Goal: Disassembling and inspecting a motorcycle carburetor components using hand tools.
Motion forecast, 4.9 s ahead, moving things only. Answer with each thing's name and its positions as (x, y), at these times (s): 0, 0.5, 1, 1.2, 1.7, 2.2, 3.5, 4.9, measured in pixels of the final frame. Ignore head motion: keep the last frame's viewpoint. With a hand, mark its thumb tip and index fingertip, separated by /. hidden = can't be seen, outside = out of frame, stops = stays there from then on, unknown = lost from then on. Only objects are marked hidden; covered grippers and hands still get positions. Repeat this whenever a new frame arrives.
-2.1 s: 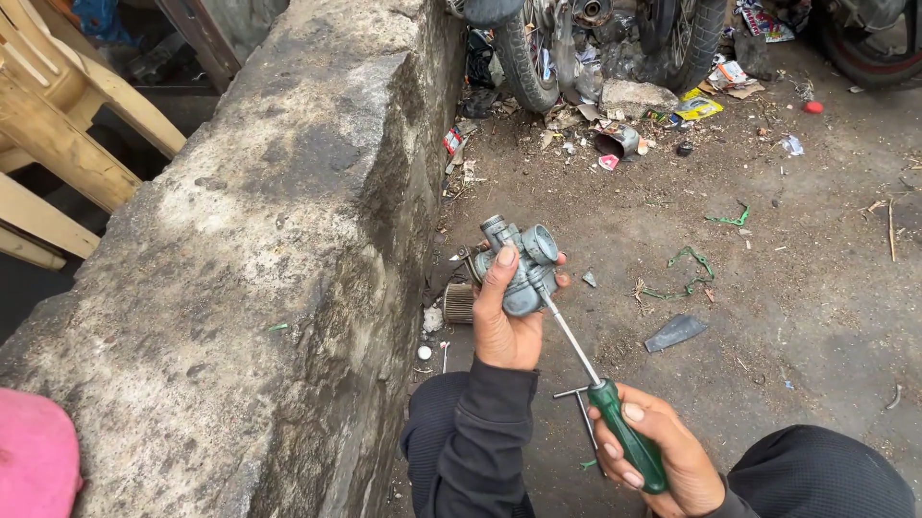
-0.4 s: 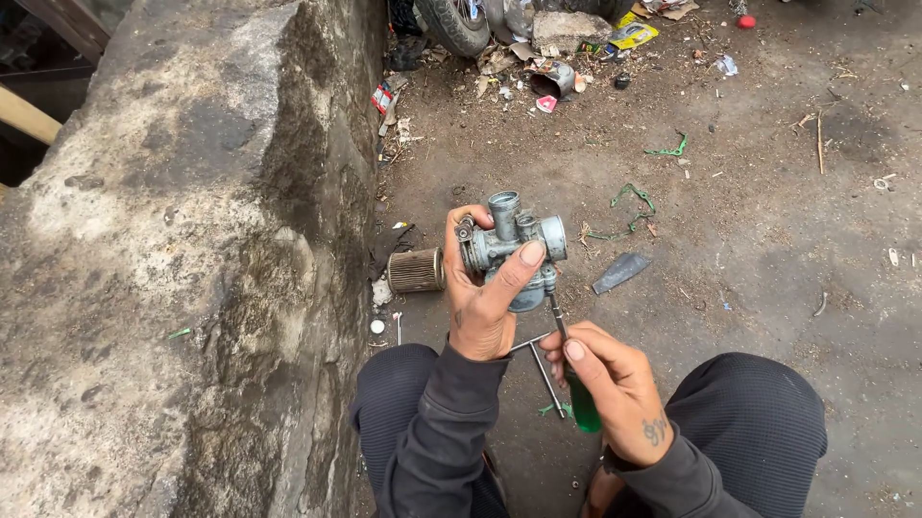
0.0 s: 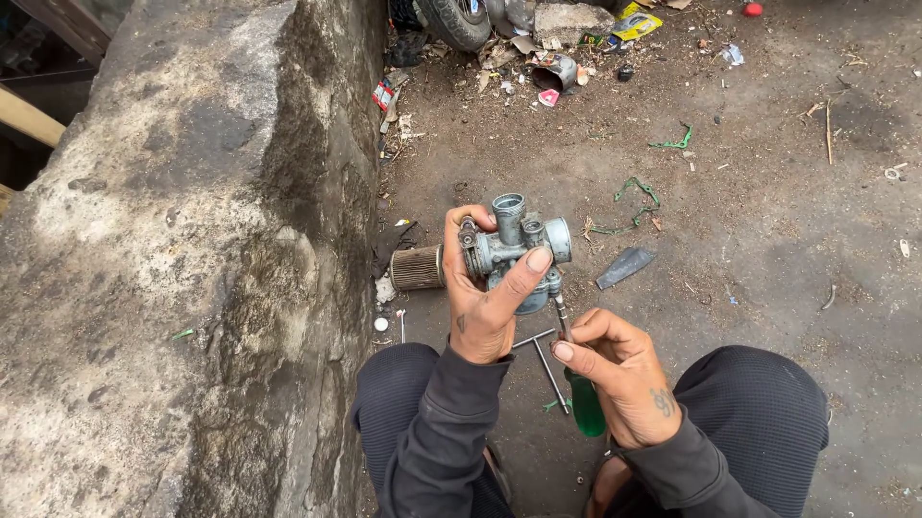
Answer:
grey metal carburetor: (514, 255) (510, 253) (524, 255) (529, 254) (542, 264) (550, 268) (489, 255) (513, 255)
green-handled screwdriver: (575, 368) (582, 370) (584, 381) (583, 378) (578, 362) (580, 364) (519, 392) (519, 392)
left hand: (541, 257)/(493, 228) (535, 257)/(488, 225) (537, 247)/(508, 228) (543, 248)/(514, 227) (570, 267)/(521, 232) (581, 275)/(530, 238) (498, 241)/(469, 230) (510, 264)/(481, 239)
right hand: (565, 350)/(568, 345) (582, 342)/(565, 335) (586, 338)/(562, 335) (587, 338)/(566, 335) (577, 344)/(572, 327) (574, 344)/(570, 331) (569, 268)/(567, 255) (564, 286)/(565, 273)

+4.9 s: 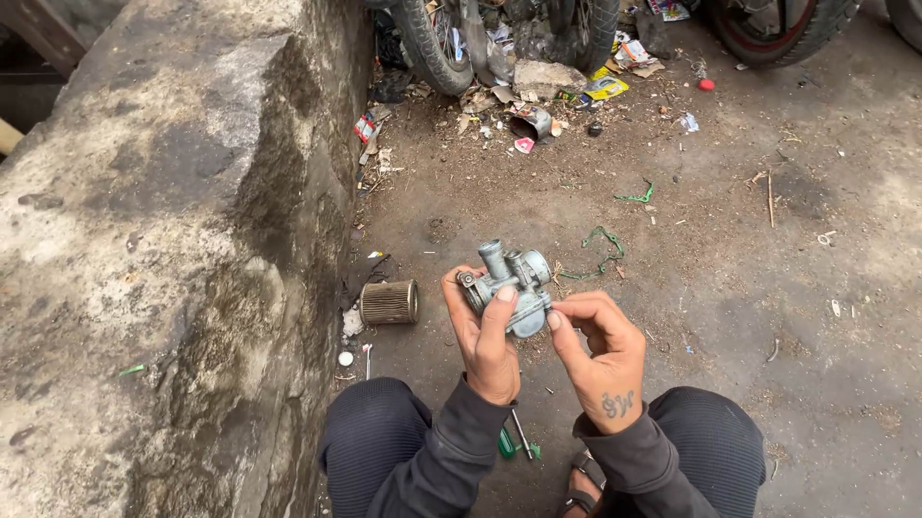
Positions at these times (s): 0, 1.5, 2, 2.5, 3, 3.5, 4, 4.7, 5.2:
grey metal carburetor: (507, 288) (454, 310) (417, 284) (410, 276) (404, 276) (400, 272) (412, 270) (446, 275) (467, 281)
green-handled screwdriver: (503, 436) hidden (521, 296) (512, 366) (506, 366) (524, 359) (526, 364) (537, 378) (549, 369)
small metal screw: (549, 309) (542, 378) (542, 378) (542, 378) (542, 378) (542, 378) (542, 378) (542, 378) hidden
left hand: (504, 296)/(477, 271) (427, 293)/(457, 286) (390, 271)/(412, 262) (397, 267)/(422, 253) (395, 268)/(418, 252) (417, 267)/(386, 257) (435, 267)/(400, 261) (471, 281)/(429, 260) (486, 286)/(452, 262)
right hand: (553, 320)/(555, 308) (497, 438)/(512, 412) (533, 331)/(532, 300) (548, 407)/(548, 349) (544, 411)/(545, 353) (579, 378)/(552, 350) (566, 385)/(541, 367) (536, 401)/(542, 365) (561, 401)/(553, 387)

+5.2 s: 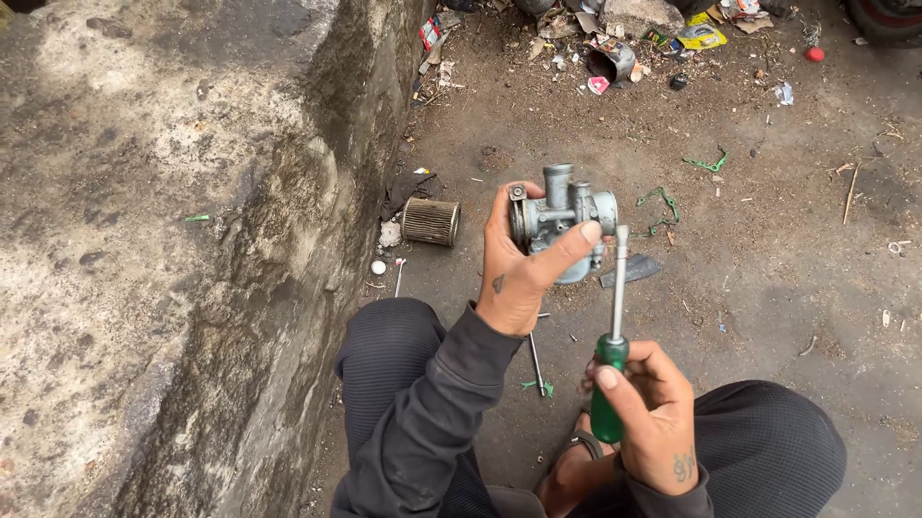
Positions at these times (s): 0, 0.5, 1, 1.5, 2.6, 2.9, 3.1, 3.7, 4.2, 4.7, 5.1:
grey metal carburetor: (562, 222) (541, 213) (543, 213) (544, 217) (543, 221) (560, 228) (566, 232) (565, 233) (570, 235) (565, 234) (557, 231)
green-handled screwdriver: (614, 340) (592, 359) (589, 360) (586, 361) (584, 365) (587, 374) (591, 378) (597, 382) (594, 385) (585, 389) (578, 384)
left hand: (586, 234)/(548, 197) (553, 210)/(562, 195) (558, 213)/(559, 195) (560, 216)/(562, 199) (567, 226)/(548, 194) (587, 242)/(550, 196) (596, 250)/(555, 201) (597, 251)/(558, 202) (600, 254)/(564, 203) (596, 253)/(559, 200) (586, 248)/(547, 190)
right hand: (610, 374)/(602, 358) (605, 387)/(572, 371) (601, 388)/(573, 371) (595, 392)/(581, 363) (593, 398)/(580, 374) (577, 397)/(592, 382) (574, 391)/(602, 382) (587, 407)/(611, 392) (610, 407)/(591, 396) (581, 416)/(587, 384) (580, 414)/(591, 387)

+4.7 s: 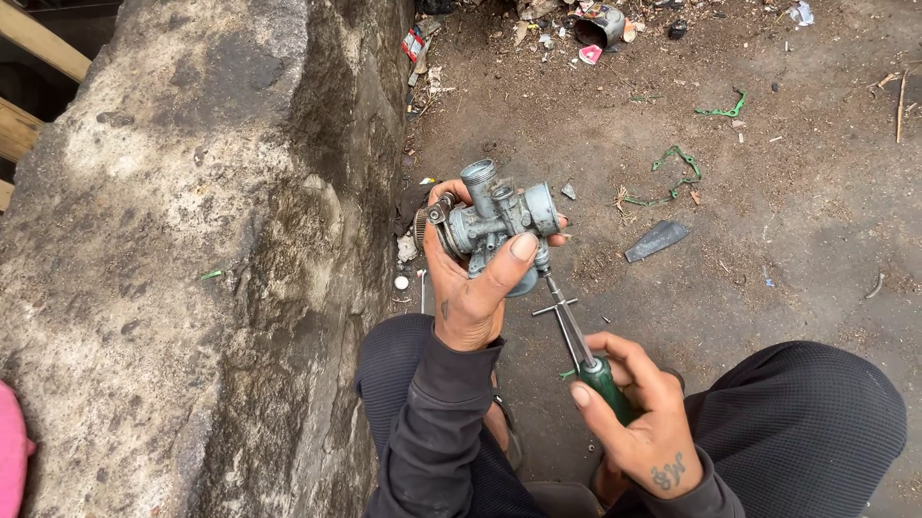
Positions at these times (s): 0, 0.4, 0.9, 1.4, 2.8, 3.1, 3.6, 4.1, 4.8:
grey metal carburetor: (494, 226) (488, 225) (500, 227) (514, 240) (513, 226) (513, 231) (539, 237) (541, 237) (488, 214)
green-handled screwdriver: (589, 363) (581, 359) (582, 368) (600, 372) (541, 381) (557, 367) stops
left hand: (524, 239)/(485, 192) (516, 235)/(472, 184) (531, 243)/(488, 195) (543, 260)/(505, 205) (537, 235)/(504, 202) (541, 241)/(503, 208) (580, 256)/(516, 220) (585, 258)/(519, 217) (508, 233)/(487, 203)
right hand: (585, 392)/(587, 358) (584, 390)/(591, 360) (576, 398)/(569, 390) (578, 378)/(615, 369) (531, 385)/(545, 385) (549, 355)/(561, 351) (596, 300)/(596, 272) (588, 306)/(598, 290) (604, 343)/(604, 341)

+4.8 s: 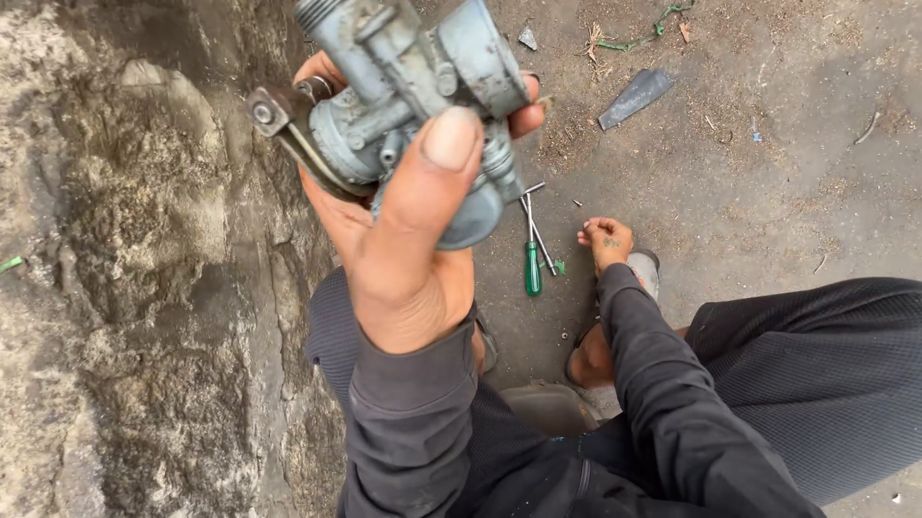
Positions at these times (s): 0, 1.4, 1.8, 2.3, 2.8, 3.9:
grey metal carburetor: (411, 115) (489, 130) (447, 156) (357, 162) (326, 136) (314, 159)
green-handled screwdriver: (530, 248) (530, 248) (530, 248) (534, 257) (532, 236) (512, 290)
left hand: (452, 153)/(407, 90) (358, 106)/(482, 70) (378, 113)/(441, 43) (271, 135)/(347, 59) (243, 111)/(308, 34) (230, 134)/(282, 96)
right hand: (587, 220)/(587, 218) (463, 219)/(562, 98) (577, 162)/(574, 128) (524, 268)/(556, 261) (528, 233)/(539, 230) (548, 297)/(546, 243)

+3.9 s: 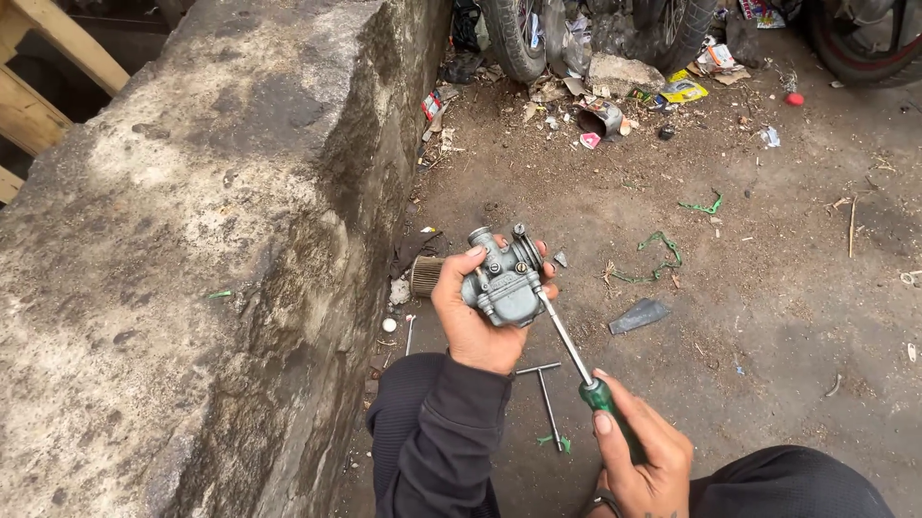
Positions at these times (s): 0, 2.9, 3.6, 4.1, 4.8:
grey metal carburetor: (504, 278) hidden (582, 365) (531, 358) (521, 368)
green-handled screwdriver: (592, 386) hidden (654, 489) (631, 484) (603, 491)
left hand: (473, 253)/(502, 246) (795, 279)/(833, 301) (566, 347)/(577, 328) (505, 341)/(523, 326) (494, 350)/(514, 331)
right hand: (601, 415)/(604, 376) outside outside/(647, 481) (648, 510)/(616, 469) (631, 512)/(584, 481)

